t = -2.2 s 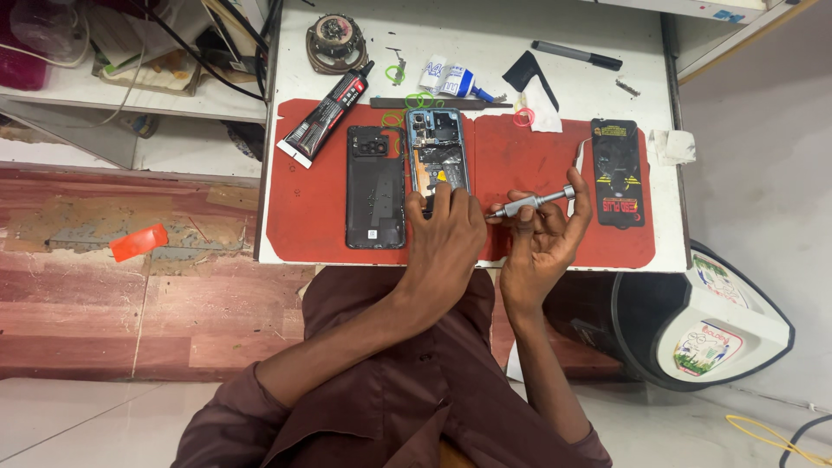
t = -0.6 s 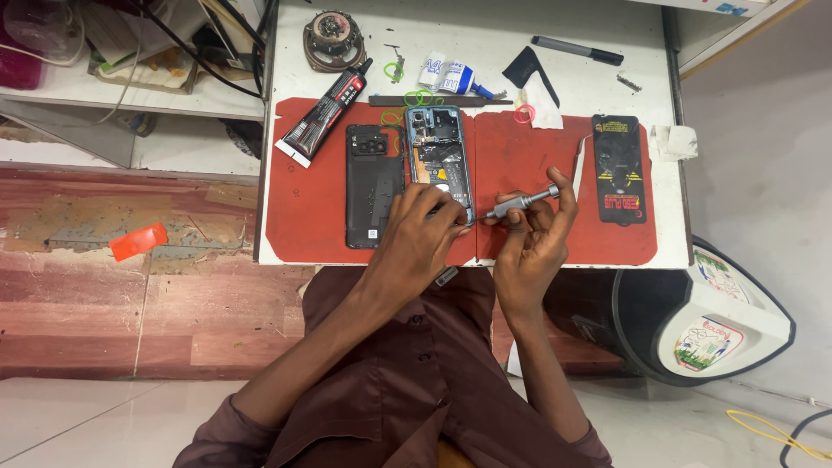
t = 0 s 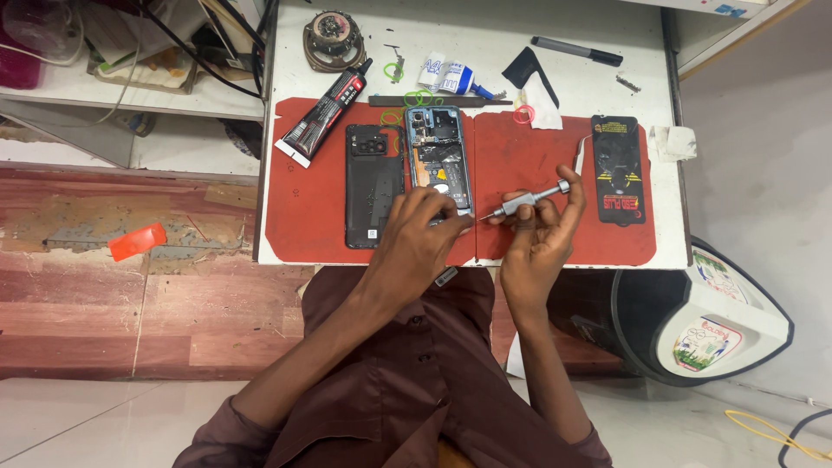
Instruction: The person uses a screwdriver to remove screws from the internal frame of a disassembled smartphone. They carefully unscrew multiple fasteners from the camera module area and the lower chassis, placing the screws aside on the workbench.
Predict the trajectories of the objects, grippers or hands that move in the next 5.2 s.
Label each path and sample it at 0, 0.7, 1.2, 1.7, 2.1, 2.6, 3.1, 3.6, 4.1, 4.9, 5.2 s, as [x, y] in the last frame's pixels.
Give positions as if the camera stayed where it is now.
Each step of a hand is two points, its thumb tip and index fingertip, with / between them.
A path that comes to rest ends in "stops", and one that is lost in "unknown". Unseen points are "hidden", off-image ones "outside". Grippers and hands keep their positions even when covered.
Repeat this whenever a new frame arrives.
silver precision screwdriver: [526, 200] [527, 200] [529, 201] [530, 202] [529, 204] [520, 205] [485, 218] stops
left hand: [460, 234]/[470, 217] [465, 237]/[465, 222] [455, 228]/[462, 208] [436, 243]/[458, 216] [451, 234]/[465, 217] [466, 244]/[455, 225] [456, 234]/[459, 215] stops
right hand: [524, 202]/[561, 168] [524, 202]/[565, 169] [524, 203]/[569, 170] [526, 204]/[572, 172] [525, 205]/[570, 172] [518, 208]/[557, 174] [485, 224]/[492, 203] [497, 217]/[494, 197] [502, 214]/[499, 195] [488, 218]/[492, 197] [510, 216]/[500, 196]

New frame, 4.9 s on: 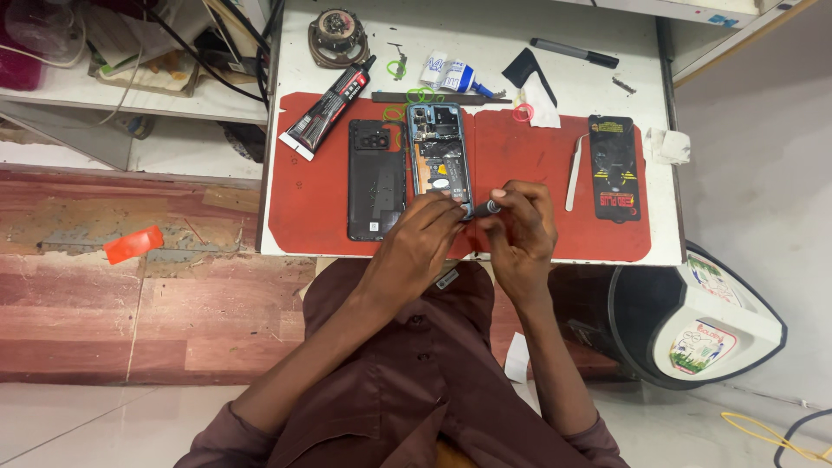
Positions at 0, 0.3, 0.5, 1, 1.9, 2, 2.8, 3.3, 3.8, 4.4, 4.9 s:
silver precision screwdriver: [485, 209] [486, 209] [481, 211] [481, 210] [499, 199] [510, 195] [542, 193] [539, 191] [533, 194] [499, 223] [483, 210]
left hand: [456, 230]/[460, 211] [456, 232]/[461, 211] [454, 231]/[461, 209] [453, 231]/[463, 211] [458, 232]/[463, 211] [463, 231]/[464, 211] [458, 222]/[463, 203] [454, 231]/[465, 210] [458, 208]/[453, 189] [445, 228]/[427, 181] [443, 215]/[430, 172]
right hand: [489, 212]/[494, 191] [511, 211]/[501, 190] [498, 212]/[491, 195] [503, 217]/[491, 192] [492, 207]/[519, 165] [502, 202]/[543, 160] [526, 198]/[587, 162] [522, 197]/[584, 160] [519, 197]/[577, 157] [456, 223]/[459, 209] [458, 217]/[452, 210]

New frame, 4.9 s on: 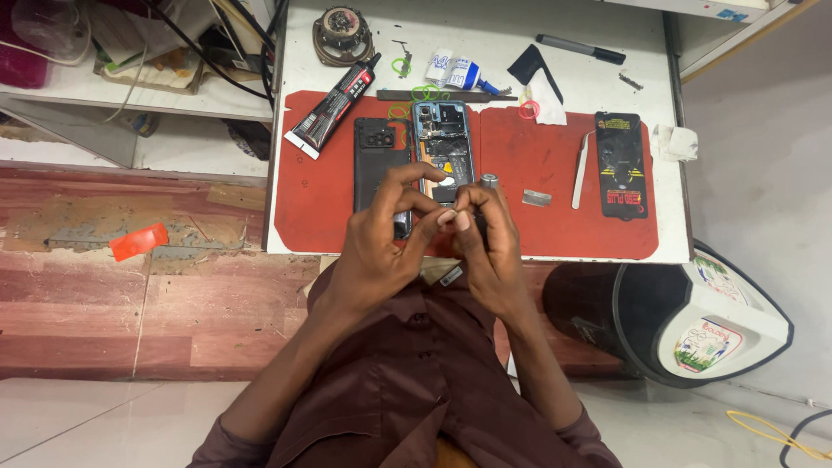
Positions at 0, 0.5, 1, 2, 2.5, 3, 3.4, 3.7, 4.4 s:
silver precision screwdriver: [485, 208] [488, 206] [493, 210] [491, 213] [483, 215] [472, 214] [468, 211] [485, 197] [526, 164]
left hand: [446, 214]/[432, 170] [450, 225]/[449, 204] [447, 224]/[444, 210] [441, 229]/[438, 212] [447, 230]/[433, 207] [439, 229]/[430, 207] [422, 261]/[428, 233] [333, 219]/[346, 239] [428, 309]/[426, 291]
right hand: [460, 215]/[454, 208] [472, 213]/[458, 207] [463, 213]/[458, 207] [458, 215]/[454, 210] [453, 216]/[445, 210] [446, 219]/[439, 213] [447, 214]/[437, 209] [417, 202]/[422, 194] [514, 168]/[584, 110]

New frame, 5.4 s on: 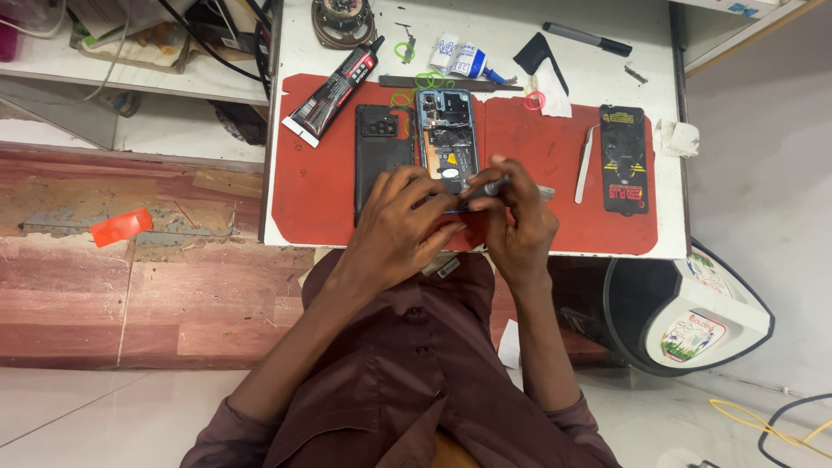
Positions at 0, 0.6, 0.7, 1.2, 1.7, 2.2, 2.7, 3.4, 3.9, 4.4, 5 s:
silver precision screwdriver: [482, 191] [478, 194] [479, 194] [464, 196] [484, 197] [490, 198] [489, 197] [489, 196] [491, 196] [497, 197] [487, 193]
left hand: [456, 229]/[449, 202] [456, 233]/[455, 206] [457, 232]/[456, 207] [448, 233]/[451, 206] [457, 228]/[456, 195] [453, 227]/[451, 195] [453, 224]/[450, 194] [455, 225]/[451, 170] [456, 223]/[455, 179] [457, 225]/[454, 206] [395, 189]/[375, 195]
right hand: [488, 188]/[497, 155] [498, 192]/[490, 166] [497, 194]/[491, 165] [455, 203]/[458, 189] [502, 199]/[501, 170] [516, 197]/[507, 164] [531, 194]/[505, 158] [517, 197]/[507, 160] [514, 197]/[506, 158] [497, 201]/[536, 156] [486, 200]/[517, 158]

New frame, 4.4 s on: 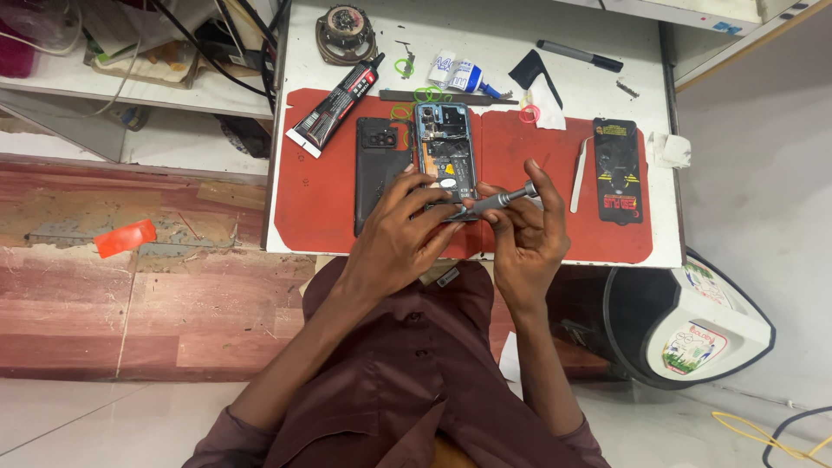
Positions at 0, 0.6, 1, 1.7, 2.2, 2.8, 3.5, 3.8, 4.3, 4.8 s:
silver precision screwdriver: [494, 202] [485, 198] [468, 204] [464, 206] [473, 203] [472, 202] [473, 202] [471, 204] [465, 200] [461, 205]
left hand: [456, 230]/[453, 211] [396, 194]/[377, 200] [397, 200]/[377, 205] [361, 175]/[359, 187] [361, 176]/[357, 183] [374, 182]/[365, 185] [373, 184]/[366, 181] [381, 185]/[376, 181] [444, 232]/[440, 208] [435, 226]/[443, 204]
right hand: [494, 205]/[531, 161] [484, 205]/[513, 163] [465, 208]/[475, 176] [457, 212]/[465, 192] [485, 209]/[481, 184] [471, 210]/[481, 181] [484, 205]/[485, 178] [486, 206]/[482, 184] [479, 203]/[475, 174] [458, 220]/[468, 183]

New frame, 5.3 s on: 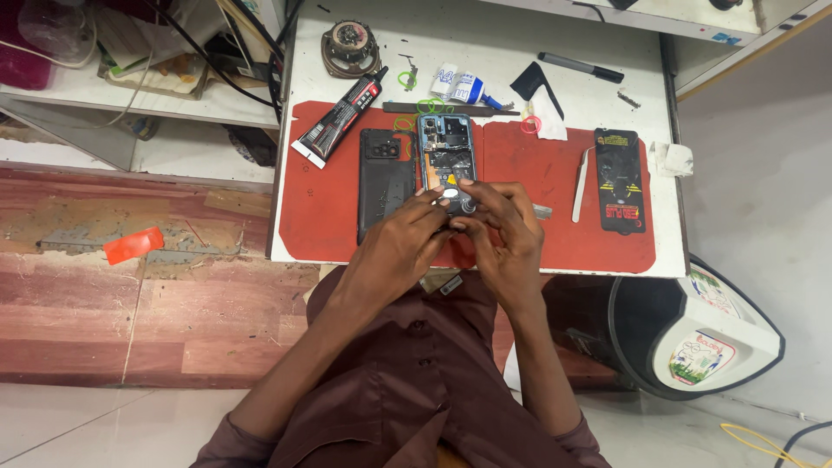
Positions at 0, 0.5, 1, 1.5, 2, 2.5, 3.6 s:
silver precision screwdriver: [462, 209] [462, 212] [467, 213] [485, 211] [484, 209] [489, 208] [473, 208]
left hand: [443, 236]/[446, 214] [446, 234]/[449, 205] [447, 234]/[445, 216] [449, 232]/[452, 219] [431, 228]/[428, 214] [442, 236]/[436, 218] [393, 219]/[392, 204]
right hand: [467, 216]/[467, 183] [488, 217]/[469, 188] [478, 221]/[480, 184] [485, 218]/[522, 175] [480, 217]/[517, 173] [486, 215]/[533, 172] [468, 217]/[509, 169]

